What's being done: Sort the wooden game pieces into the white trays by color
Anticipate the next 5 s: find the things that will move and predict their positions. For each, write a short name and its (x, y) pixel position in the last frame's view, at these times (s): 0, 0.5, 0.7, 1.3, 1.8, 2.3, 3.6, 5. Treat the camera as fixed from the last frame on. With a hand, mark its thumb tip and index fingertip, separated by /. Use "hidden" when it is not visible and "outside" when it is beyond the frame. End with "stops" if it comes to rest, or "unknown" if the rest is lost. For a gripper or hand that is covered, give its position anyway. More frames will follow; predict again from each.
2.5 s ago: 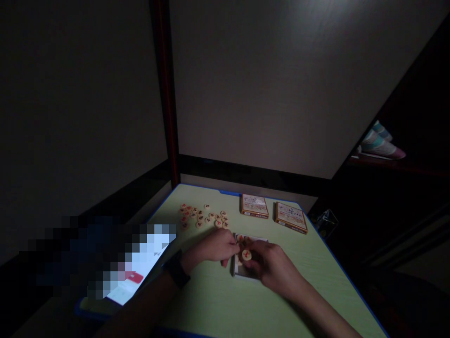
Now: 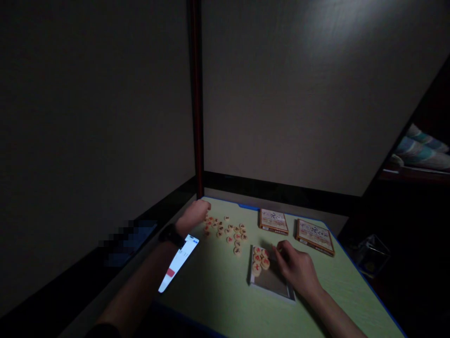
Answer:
round wooden piece with red character: hidden hidden hidden hidden hidden (271, 241) (267, 272) (265, 274)
left hand: (203, 214)/(209, 214) (209, 219)/(213, 218) (225, 235)/(227, 234) (232, 232)/(235, 236) (234, 235)/(236, 239) (271, 246)/(281, 243) (255, 235)/(262, 236) (264, 282)/(259, 269)
right hand: (275, 249)/(276, 254) (276, 249)/(278, 254) (276, 249)/(278, 254) (275, 249)/(277, 253) (275, 249)/(277, 254) (275, 245)/(271, 237) (273, 282)/(268, 280) (274, 281)/(266, 284)

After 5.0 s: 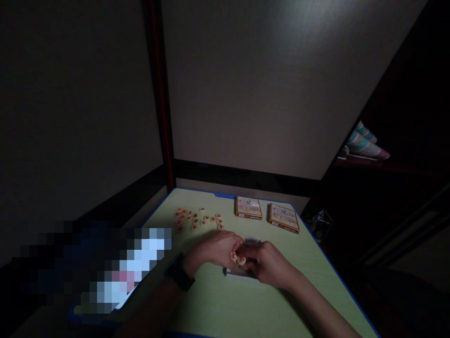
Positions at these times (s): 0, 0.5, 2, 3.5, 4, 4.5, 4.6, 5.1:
round wooden piece with red character: hidden hidden hidden hidden hidden (243, 229) (246, 231) (252, 228)
left hand: (240, 267)/(236, 256) (237, 266)/(237, 257) (180, 212)/(185, 210) (181, 214)/(187, 212) (183, 213)/(188, 209) (240, 232)/(243, 232) (246, 236)/(252, 232) (248, 235)/(243, 224)
right hand: (249, 265)/(242, 270) (250, 265)/(244, 262) (251, 233)/(255, 240) (250, 234)/(254, 242) (251, 233)/(254, 241) (251, 231)/(246, 221) (250, 233)/(245, 221) (253, 234)/(249, 224)

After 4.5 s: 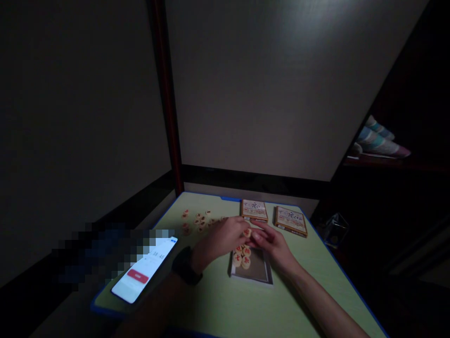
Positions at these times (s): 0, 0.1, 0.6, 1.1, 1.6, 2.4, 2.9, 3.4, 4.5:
round wooden piece with red character: hidden hidden (246, 228) (246, 241) (247, 250) (248, 248) (241, 269) (242, 259) hidden
round wooden piece with red character: (248, 232) (252, 233) (258, 230) (254, 235) (249, 246) (251, 246) (244, 267) (245, 256) hidden
left hand: (246, 234)/(248, 235) (251, 238)/(258, 235) (254, 238)/(249, 226) (248, 255)/(249, 243) (246, 254)/(248, 252) (247, 251)/(245, 249) (239, 271)/(225, 269) (207, 246)/(206, 234) (249, 263)/(245, 257)
right hand: (256, 233)/(251, 224) (255, 235)/(251, 224) (258, 236)/(255, 227) (254, 240)/(248, 233) (249, 253)/(241, 244) (248, 252)/(244, 242) (241, 275)/(237, 274) (240, 262)/(238, 259) (242, 263)/(234, 257)

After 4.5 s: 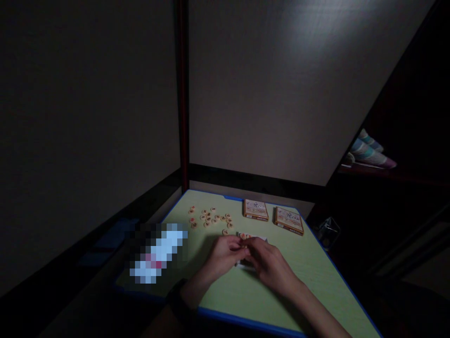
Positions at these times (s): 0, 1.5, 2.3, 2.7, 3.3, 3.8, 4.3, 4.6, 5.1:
left hand: (254, 253)/(249, 249) (234, 267)/(236, 274) (234, 267)/(236, 271) (233, 268)/(236, 271) (233, 268)/(236, 272) (231, 266)/(234, 272) (229, 265)/(231, 272) (210, 244)/(213, 246) (189, 220)/(195, 220)
right hand: (246, 254)/(240, 248) (247, 262)/(239, 259) (252, 264)/(247, 263) (243, 270)/(242, 262) (249, 270)/(243, 266) (253, 272)/(246, 264) (254, 270)/(250, 261) (263, 230)/(265, 235) (267, 227)/(268, 233)

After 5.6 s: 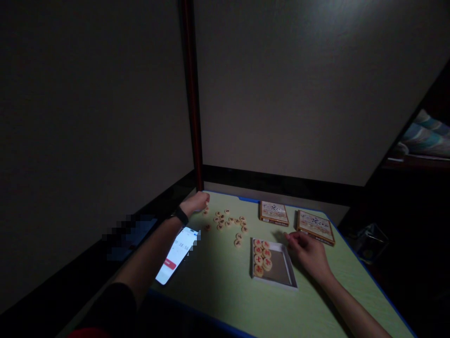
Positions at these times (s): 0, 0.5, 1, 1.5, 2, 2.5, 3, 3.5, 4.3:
round wooden piece with red character: hidden hidden (277, 232) (280, 237) (274, 274) (269, 275) (267, 276) hidden hidden
round wooden piece with red character: hidden hidden (268, 229) (267, 233) (261, 234) (261, 235) (271, 245) (271, 272) (269, 272)
left hand: (204, 205)/(207, 205) (205, 209)/(209, 209) (267, 231)/(273, 226) (266, 239)/(271, 233) (261, 239)/(265, 235) (260, 239)/(264, 234) (269, 253)/(277, 240) (255, 241)/(254, 246) (256, 243)/(250, 249)
right hand: (286, 235)/(287, 242) (286, 235)/(287, 243) (282, 237)/(276, 232) (282, 238)/(277, 235) (282, 275)/(276, 281) (277, 271)/(268, 266) (274, 245)/(275, 245) (273, 268)/(277, 269) (273, 272)/(270, 276)

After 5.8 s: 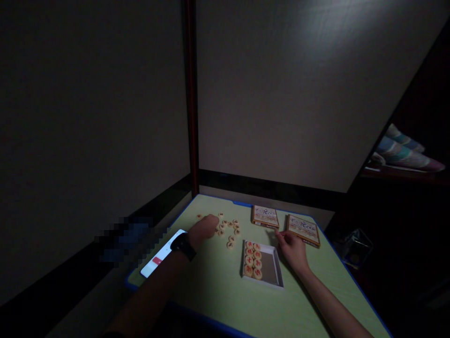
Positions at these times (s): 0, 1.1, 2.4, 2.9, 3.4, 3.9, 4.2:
left hand: (210, 227)/(216, 228) (229, 244)/(225, 244) (238, 248)/(237, 249) (239, 248)/(236, 249) (239, 250)/(236, 251) stops
right hand: (276, 229)/(276, 240) (245, 231)/(241, 223) (224, 215)/(221, 217) (229, 213)/(224, 215) (233, 219)/(227, 219) (221, 226)/(217, 227) (216, 226)/(215, 225)

